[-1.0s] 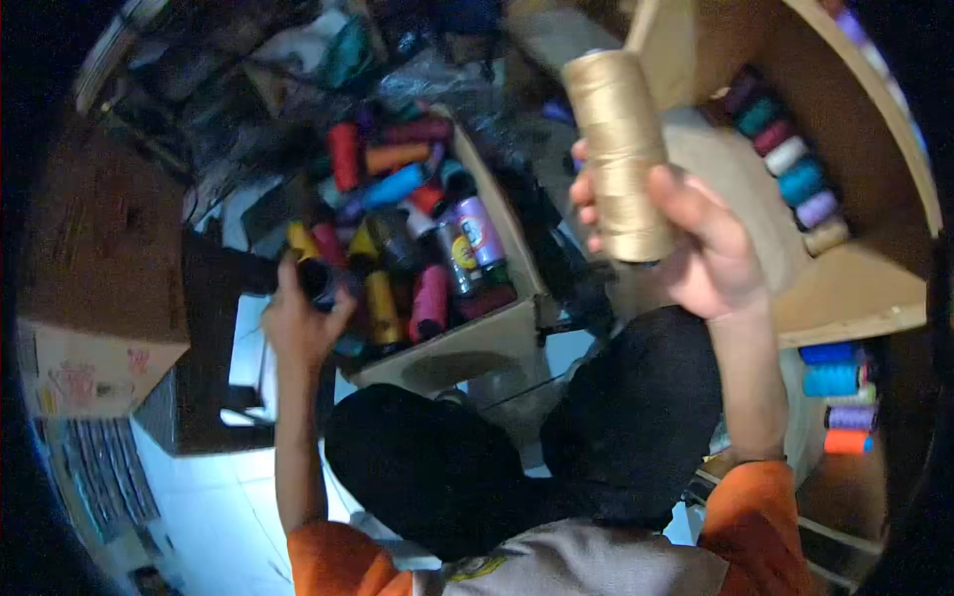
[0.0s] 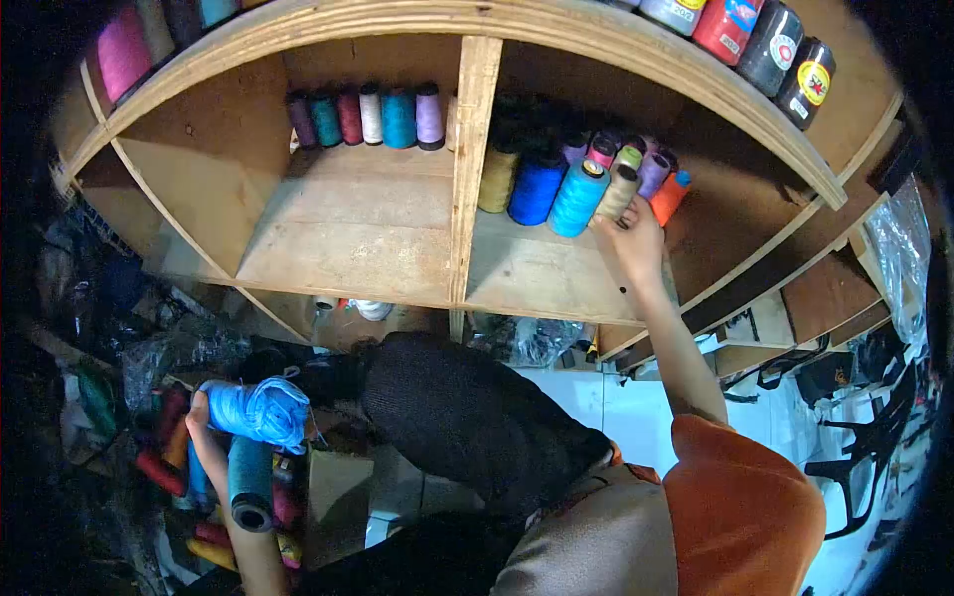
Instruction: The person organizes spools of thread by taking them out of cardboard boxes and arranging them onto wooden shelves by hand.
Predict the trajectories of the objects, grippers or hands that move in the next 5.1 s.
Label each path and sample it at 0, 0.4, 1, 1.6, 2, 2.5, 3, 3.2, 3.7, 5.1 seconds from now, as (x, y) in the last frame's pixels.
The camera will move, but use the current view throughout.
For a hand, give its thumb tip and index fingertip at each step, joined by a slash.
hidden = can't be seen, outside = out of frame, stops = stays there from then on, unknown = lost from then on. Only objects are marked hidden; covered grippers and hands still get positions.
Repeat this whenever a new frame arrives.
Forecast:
light blue spool with loose thread: (256, 411) (268, 395) (565, 299) (641, 199) stops
teal thread spool: (250, 480) (259, 463) (448, 482) (353, 433) (437, 326) (671, 233) (660, 218) stops
yellow thread spool: (192, 551) (192, 551) (192, 551) (192, 551) (192, 551) (192, 551) (192, 551) (192, 551) hidden (215, 418)
left hand: (184, 396)/(217, 390) (201, 379)/(233, 370) (452, 348)/(405, 273) (320, 319)/(324, 292) (343, 290)/(371, 280) (312, 314)/(330, 281) (280, 312)/(293, 289) (157, 382)/(159, 362) (206, 523)/(180, 528) (182, 444)/(153, 418)
right hand: (599, 220)/(619, 194) (611, 217)/(627, 195) (615, 300)/(615, 238) (644, 198)/(654, 165) (495, 413)/(505, 331) (693, 221)/(693, 211) (685, 198)/(695, 192) (631, 309)/(615, 286) (372, 432)/(323, 414) (209, 418)/(212, 401)

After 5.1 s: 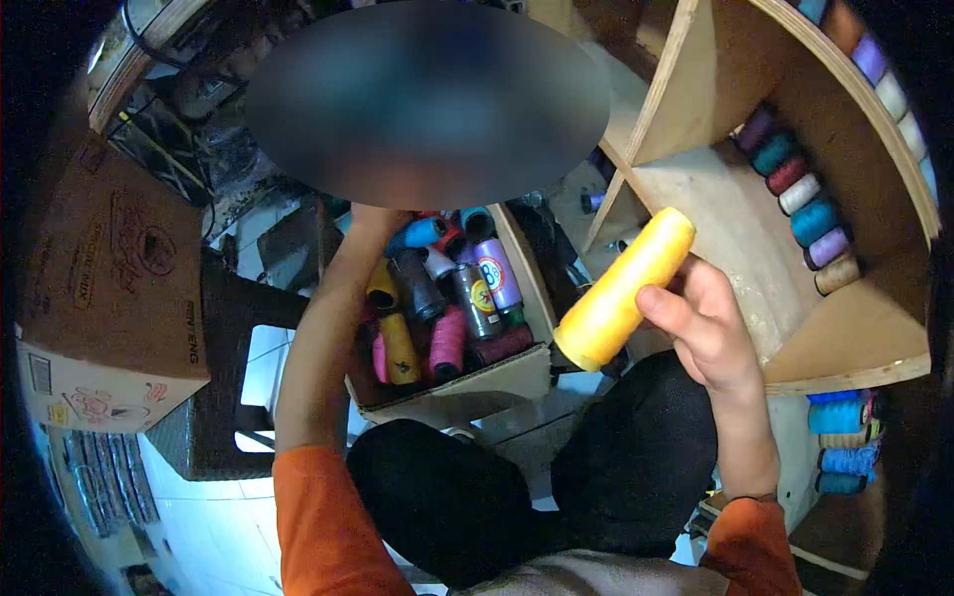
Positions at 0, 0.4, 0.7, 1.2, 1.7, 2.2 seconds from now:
yellow thread spool: (625, 291) (672, 285) (772, 438) (835, 517) (832, 507) (863, 537)
orange thread spool: (420, 195) (420, 195) (449, 166) (642, 351) (615, 351) (637, 450)
maroon thread spool: (440, 169) (440, 169) (424, 113) (677, 243) (649, 237) (706, 383)
red thread spool: hidden (383, 160) (456, 204) (694, 383) (668, 389) (694, 504)
left hand: (416, 202)/(416, 157) (431, 196)/(424, 148) (460, 207)/(439, 117) (649, 422)/(653, 287) (618, 425)/(630, 288) (593, 523)/(720, 418)
right hand: (643, 295)/(625, 269) (653, 302)/(630, 276) (739, 480)/(720, 406) (829, 516)/(848, 519) (837, 507)/(857, 503) (777, 521)/(802, 459)

